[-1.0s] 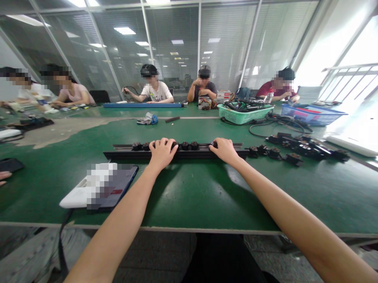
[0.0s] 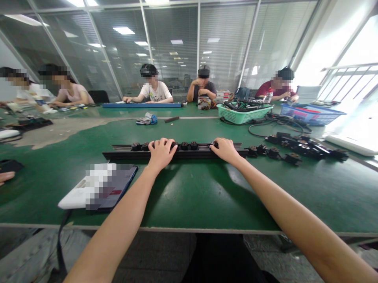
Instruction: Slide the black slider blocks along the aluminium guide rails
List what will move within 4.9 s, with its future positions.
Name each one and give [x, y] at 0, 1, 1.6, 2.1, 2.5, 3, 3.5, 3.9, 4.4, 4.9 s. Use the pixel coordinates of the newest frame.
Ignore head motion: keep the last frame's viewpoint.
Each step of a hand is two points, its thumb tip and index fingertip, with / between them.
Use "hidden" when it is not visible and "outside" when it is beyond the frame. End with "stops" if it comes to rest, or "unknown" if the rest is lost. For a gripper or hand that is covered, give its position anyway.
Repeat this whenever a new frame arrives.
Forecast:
left hand: [176, 146]/[175, 144] [176, 147]/[174, 144] [176, 147]/[174, 144] [176, 146]/[174, 144] [176, 146]/[174, 143] [177, 146]/[174, 142] [177, 145]/[175, 142] [180, 147]/[179, 139] [186, 151]/[184, 141] [186, 151]/[185, 141]

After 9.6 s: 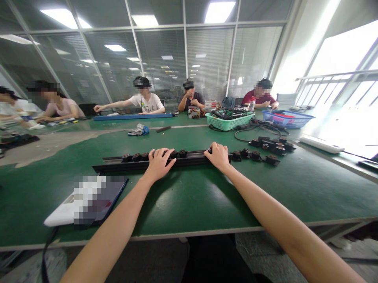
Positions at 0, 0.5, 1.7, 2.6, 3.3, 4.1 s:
black slider block: [212, 150] [213, 150] [214, 150] [217, 150] [218, 151] [221, 150]
right hand: [208, 150]/[210, 150] [208, 150]/[211, 149] [210, 150]/[213, 149] [212, 150]/[216, 149] [214, 150]/[217, 149] [217, 149]/[220, 148]

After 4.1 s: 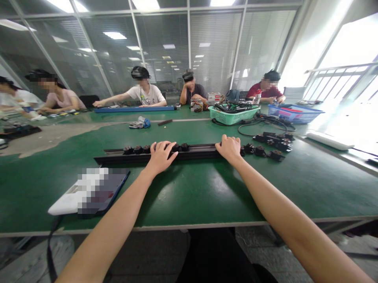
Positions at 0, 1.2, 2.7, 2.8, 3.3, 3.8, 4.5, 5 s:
black slider block: [224, 145] [230, 145] [237, 144] [237, 144] [240, 145] [237, 143] [233, 145] [233, 145]
right hand: [220, 143]/[223, 142] [225, 143]/[230, 141] [231, 142]/[237, 141] [232, 142]/[238, 141] [236, 143]/[241, 141] [237, 139]/[242, 139] [192, 149]/[191, 145] [180, 149]/[184, 147]

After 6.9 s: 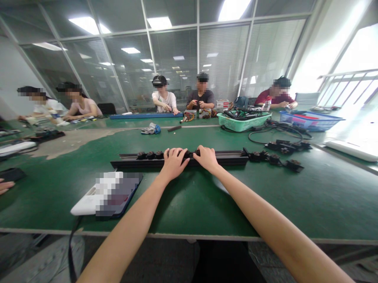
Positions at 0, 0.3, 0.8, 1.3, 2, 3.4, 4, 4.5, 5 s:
right hand: [195, 153]/[198, 153] [195, 154]/[198, 153] [196, 153]/[199, 153] [197, 153]/[200, 153] [197, 153]/[203, 153] [201, 152]/[206, 152] stops

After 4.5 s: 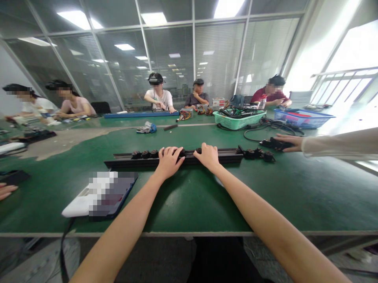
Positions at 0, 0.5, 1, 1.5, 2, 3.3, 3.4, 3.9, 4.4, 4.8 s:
black slider block: [199, 151] [200, 151] [201, 150] [202, 150] [204, 150] [206, 150] stops
right hand: [196, 151]/[201, 150] [196, 151]/[202, 150] [198, 150]/[203, 150] [200, 150]/[205, 150] [201, 150]/[206, 149] [205, 150]/[209, 149] stops

